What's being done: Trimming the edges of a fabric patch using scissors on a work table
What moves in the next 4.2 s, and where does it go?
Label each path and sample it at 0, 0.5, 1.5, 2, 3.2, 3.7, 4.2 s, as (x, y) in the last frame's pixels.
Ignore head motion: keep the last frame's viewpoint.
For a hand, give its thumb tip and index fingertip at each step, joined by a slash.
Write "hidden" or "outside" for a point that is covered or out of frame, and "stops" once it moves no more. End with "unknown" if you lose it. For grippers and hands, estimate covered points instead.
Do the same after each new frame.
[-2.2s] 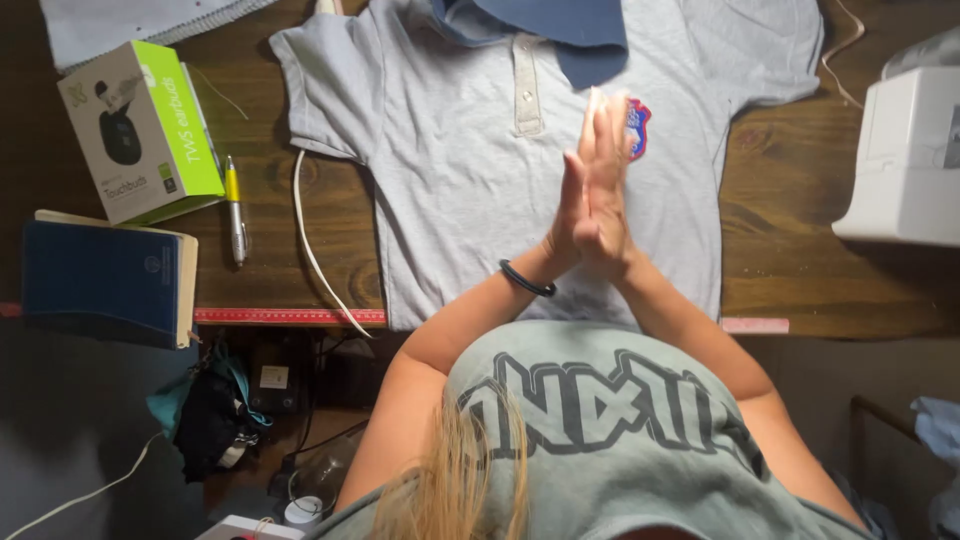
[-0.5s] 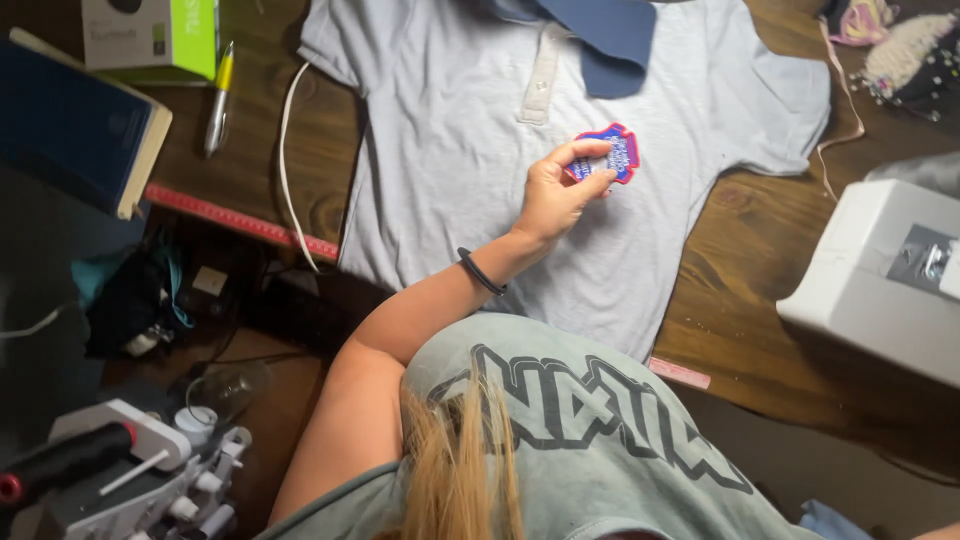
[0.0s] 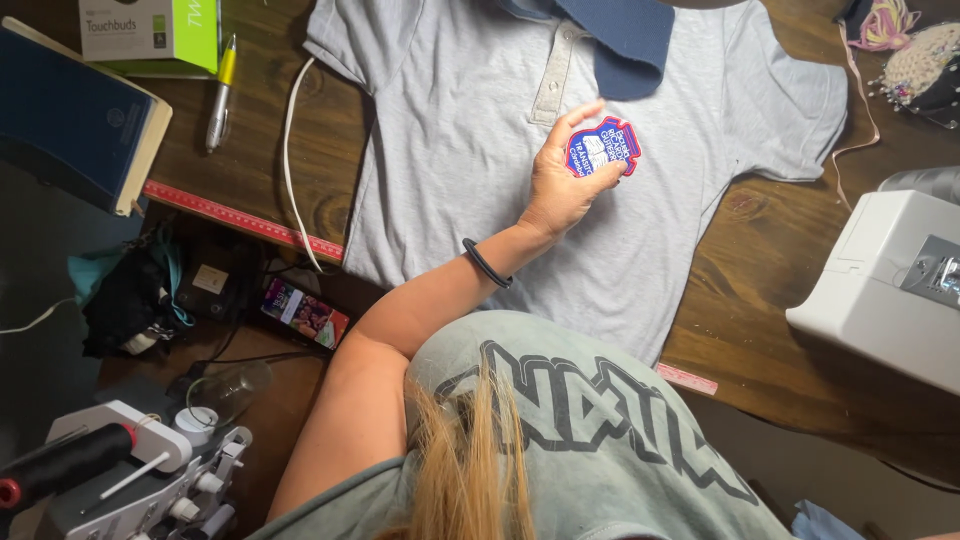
blue embroidered patch with red border: (603, 150) (641, 169) (645, 222) (643, 226) (637, 230) (639, 236) (639, 239)
left hand: (623, 161)/(597, 103) (658, 198)/(655, 174) (652, 253)/(644, 213) (646, 266)/(651, 220) (645, 266)/(646, 216) (643, 273)/(648, 223) (639, 276)/(648, 225)

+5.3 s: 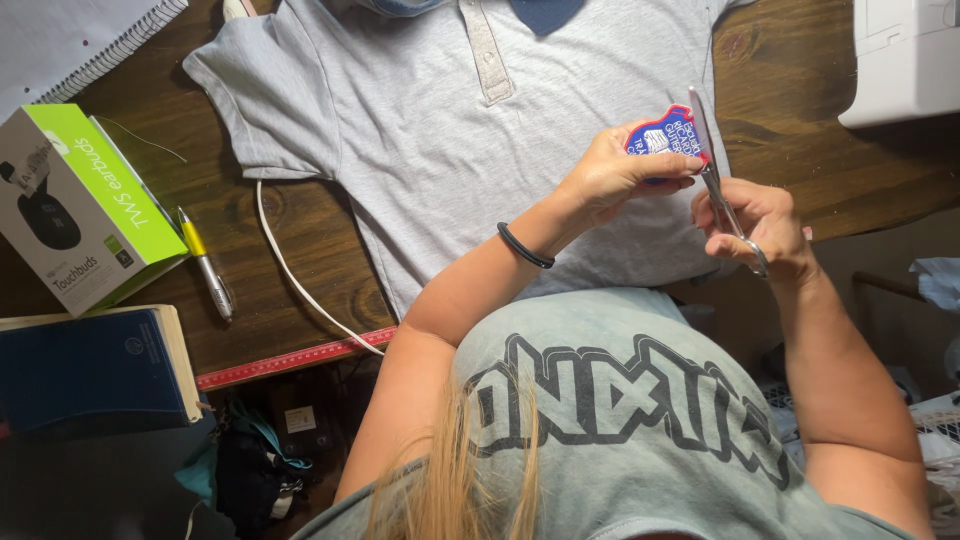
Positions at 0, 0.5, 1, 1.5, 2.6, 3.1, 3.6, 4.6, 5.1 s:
blue embroidered patch with red border: (665, 139) (661, 134) (650, 157) (659, 180) (714, 176) (785, 205) (796, 227) (775, 239) (751, 227)
silver metal scissors: (714, 183) (704, 184) (696, 178) (695, 185) (743, 170) (798, 199) (821, 238) (828, 254) (813, 246)
left hand: (699, 167)/(687, 147) (685, 158)/(679, 135) (675, 152)/(674, 153) (677, 157)/(680, 157) (729, 148)/(729, 141) (808, 177)/(806, 176) (831, 205)/(834, 201) (808, 220)/(814, 221) (779, 213)/(791, 213)
right hand: (708, 246)/(706, 226) (685, 252)/(693, 229) (680, 248)/(680, 225) (678, 259)/(667, 228) (687, 240)/(695, 226) (717, 262)/(719, 255) (758, 308)/(766, 291) (775, 325)/(821, 278) (780, 313)/(841, 258)

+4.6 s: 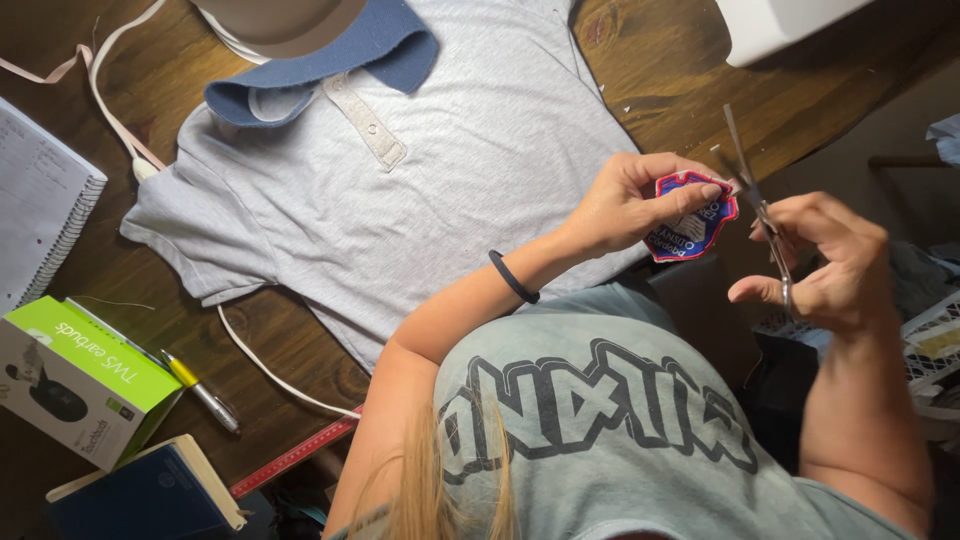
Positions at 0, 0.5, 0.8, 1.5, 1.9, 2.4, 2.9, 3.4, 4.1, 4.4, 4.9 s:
blue embroidered patch with red border: (690, 218) (657, 218) (654, 215) (656, 222) (658, 224) (657, 231) (659, 232) (661, 222) (660, 214) (648, 202) (647, 219)
silver metal scissors: (759, 207) (739, 206) (739, 205) (746, 213) (752, 213) (753, 225) (741, 227) (893, 199) (804, 111) (864, 184) (722, 224)
left hand: (712, 192)/(722, 188) (674, 199)/(690, 193) (668, 197)/(684, 192) (672, 208)/(684, 197) (674, 209)/(683, 204) (669, 211)/(690, 206) (673, 216)/(696, 218) (680, 208)/(691, 200) (674, 209)/(672, 199) (664, 190)/(669, 195) (672, 205)/(670, 216)
right hand: (730, 293)/(762, 232) (729, 281)/(768, 211) (729, 283)/(767, 215) (744, 273)/(782, 218) (759, 267)/(788, 216) (746, 289)/(788, 234) (732, 303)/(772, 248) (830, 202)/(847, 208) (691, 184)/(743, 166) (797, 186)/(830, 178) (743, 296)/(723, 264)

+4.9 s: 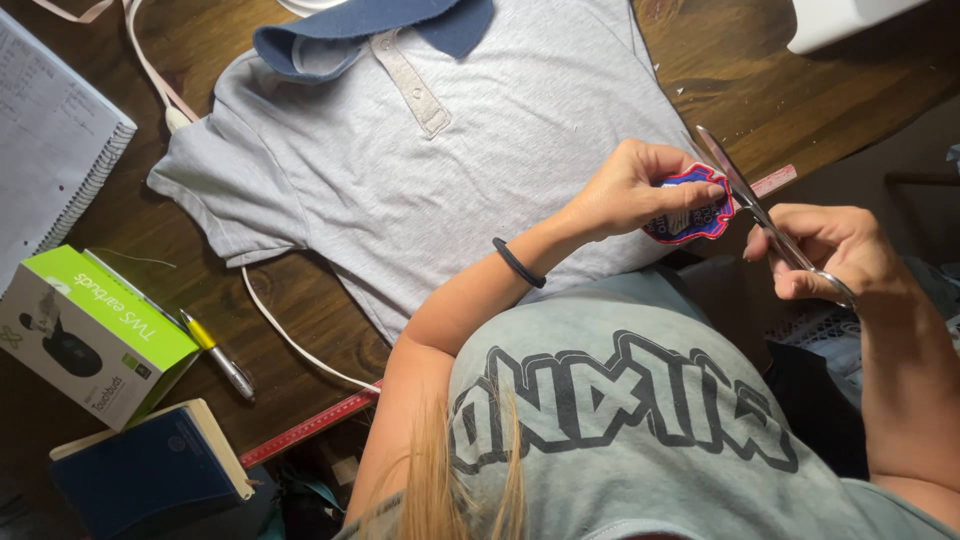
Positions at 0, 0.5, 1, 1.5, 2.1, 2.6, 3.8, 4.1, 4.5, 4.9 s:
blue embroidered patch with red border: (689, 204) (686, 208) (688, 222) (672, 116) (662, 98) (666, 110) (667, 119) (671, 121) (679, 125) (680, 126)
silver metal scissors: (761, 214) (753, 213) (832, 126) (841, 107) (695, 166) (697, 164) (709, 170) (720, 187) stops
left hand: (717, 190)/(712, 201) (717, 194)/(713, 203) (715, 214)/(701, 201) (687, 154)/(695, 150) (686, 126)/(683, 128) (688, 143)/(686, 143) (695, 147)/(693, 144) (695, 156)/(708, 146) (696, 165)/(711, 154) (698, 165)/(712, 161)
right hand: (780, 288)/(757, 257) (774, 290)/(757, 257) (741, 230)/(761, 201) (705, 139)/(752, 143) (670, 234)/(661, 210) (685, 233)/(661, 202) (685, 242)/(678, 223) (710, 257)/(707, 239) (738, 264)/(721, 239) (732, 262)/(725, 240)

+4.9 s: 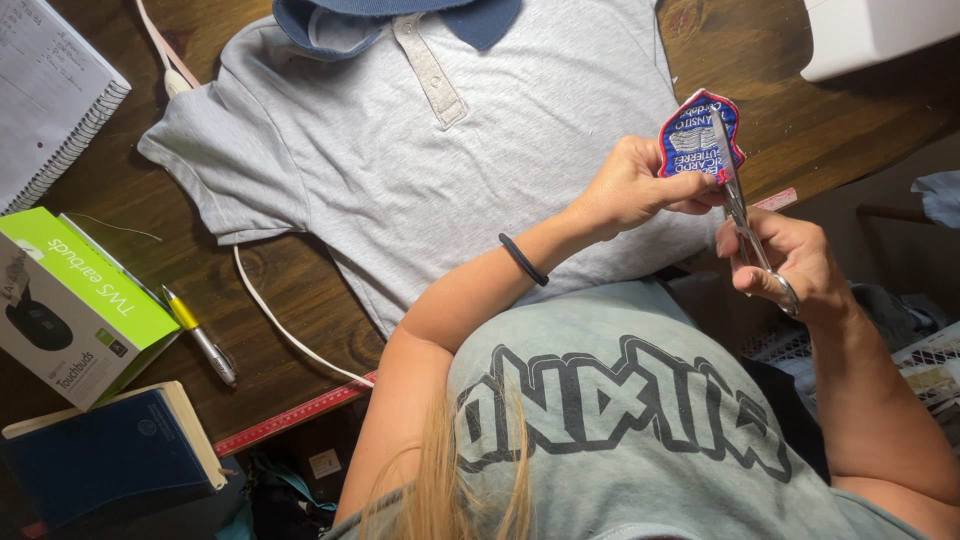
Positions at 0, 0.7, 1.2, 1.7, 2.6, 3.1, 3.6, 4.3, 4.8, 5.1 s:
blue embroidered patch with red border: (701, 139) (699, 143) (700, 151) (697, 157) (703, 180) (711, 191) (703, 201) (699, 208) (699, 219) (700, 216)
silver metal scissors: (738, 204) (739, 212) (734, 208) (733, 209) (731, 190) (734, 184) (733, 184) (727, 191) (874, 213) (756, 212)
left hand: (716, 180)/(728, 177) (711, 182)/(725, 181) (717, 192)/(729, 186) (707, 174)/(715, 102) (707, 147)/(712, 155) (718, 161)/(712, 153) (715, 176)/(707, 173) (714, 174)/(711, 181) (717, 183)/(721, 184) (719, 182)/(718, 191)
right hand: (741, 278)/(732, 256) (728, 285)/(741, 267) (720, 277)/(731, 260) (720, 280)/(731, 258) (723, 272)/(697, 240) (724, 286)/(700, 240) (724, 286)/(697, 239) (697, 279)/(696, 263) (797, 227)/(812, 217) (751, 290)/(739, 257)

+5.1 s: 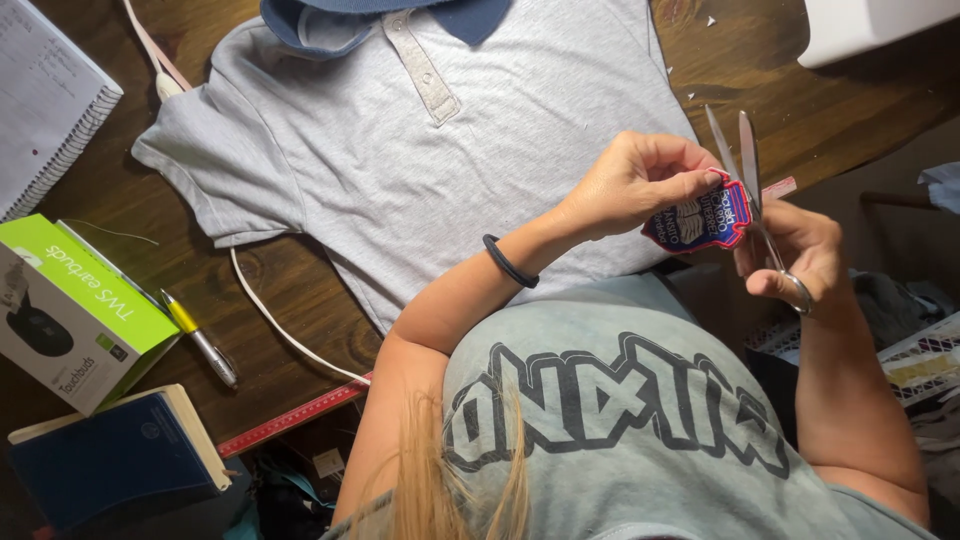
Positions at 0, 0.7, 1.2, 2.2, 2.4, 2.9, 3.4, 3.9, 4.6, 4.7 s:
silver metal scissors: (754, 207) (740, 215) (776, 206) (767, 215) (768, 211) (770, 215) (771, 216) (852, 175) (765, 217) (765, 217)
left hand: (716, 178)/(716, 187) (711, 182)/(705, 194) (714, 193)/(716, 191) (716, 199)/(718, 200) (718, 196)/(723, 198) (714, 198)/(720, 198) (718, 201)/(723, 199) (724, 194)/(724, 203) (710, 206)/(714, 199) (710, 205)/(715, 199)
right hand: (751, 286)/(739, 253) (730, 292)/(737, 258) (758, 292)/(795, 215) (747, 283)/(787, 219) (748, 274)/(787, 217) (752, 276)/(796, 220) (754, 269)/(805, 221) (800, 290)/(841, 224) (752, 269)/(802, 218) (751, 269)/(801, 219)

